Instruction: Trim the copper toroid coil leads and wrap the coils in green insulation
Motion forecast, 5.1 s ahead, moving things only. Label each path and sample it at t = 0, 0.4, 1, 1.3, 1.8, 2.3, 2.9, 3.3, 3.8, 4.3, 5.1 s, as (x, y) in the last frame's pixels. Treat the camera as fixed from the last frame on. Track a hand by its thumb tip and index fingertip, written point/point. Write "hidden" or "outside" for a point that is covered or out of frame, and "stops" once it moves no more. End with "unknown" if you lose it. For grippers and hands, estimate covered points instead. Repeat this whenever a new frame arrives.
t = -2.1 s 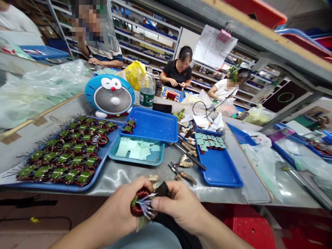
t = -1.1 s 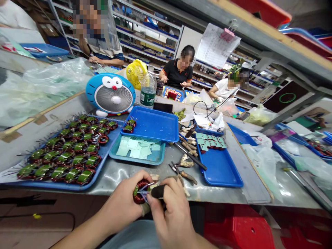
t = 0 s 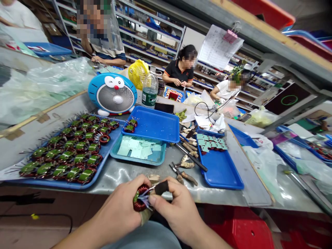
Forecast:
copper toroid coil with green insulation: (142, 199) (143, 201) (144, 203) (146, 200) (146, 197) (144, 193) (144, 188) (144, 182) (146, 180) (147, 181) (149, 193)
left hand: (148, 206)/(148, 198) (153, 210)/(151, 201) (154, 213)/(154, 203) (158, 211)/(154, 201) (137, 178)/(161, 211) (144, 174)/(156, 191) (140, 172)/(150, 195) (139, 167)/(152, 189) (140, 166)/(155, 181) (145, 167)/(155, 182) (160, 209)/(158, 191)
right hand: (151, 199)/(152, 201) (151, 201)/(154, 201) (157, 208)/(157, 204) (154, 206)/(157, 203) (161, 185)/(154, 187) (150, 222)/(147, 184) (143, 204)/(147, 177) (145, 188)/(149, 173) (149, 182)/(149, 167) (150, 182)/(147, 170) (165, 190)/(157, 182)

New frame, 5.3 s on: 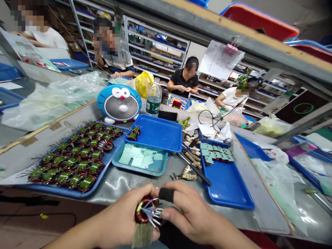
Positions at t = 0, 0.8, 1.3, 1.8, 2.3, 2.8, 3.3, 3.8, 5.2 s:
copper toroid coil with green insulation: (146, 211) (145, 206) (146, 200) (146, 198) (142, 196) (148, 204) (152, 200) (143, 178) (145, 202)
dark-handled pliers: (191, 159) (191, 159) (191, 159) (191, 159) (191, 159) (191, 159) (191, 159) (191, 159) (171, 221)
left hand: (156, 233)/(156, 211) (158, 221)/(149, 204) (156, 210)/(153, 199) (153, 204)/(153, 190) (153, 212)/(152, 197) (161, 215)/(156, 205) (158, 206)/(158, 197) (150, 182)/(148, 173) (152, 214)/(159, 205)

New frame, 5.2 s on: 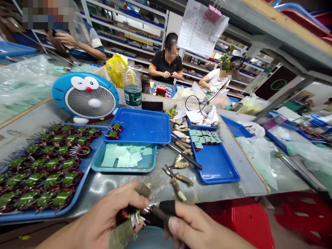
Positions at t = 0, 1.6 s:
copper toroid coil with green insulation: (130, 213) (141, 224)
dark-handled pliers: (165, 217) (165, 241)
left hand: (139, 224)/(147, 211) outside/(151, 231)
right hand: (169, 223)/(165, 236) outside

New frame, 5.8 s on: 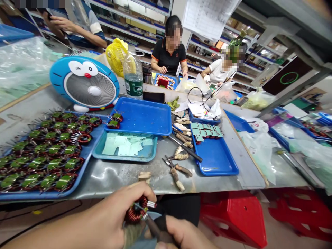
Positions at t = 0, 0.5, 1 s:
copper toroid coil with green insulation: (137, 210) (134, 206) (138, 202)
left hand: (142, 231)/(151, 211) (145, 222)/(146, 203) (136, 224)/(145, 208)

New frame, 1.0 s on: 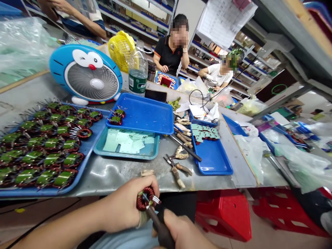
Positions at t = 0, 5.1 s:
copper toroid coil with green insulation: (146, 199) (138, 206)

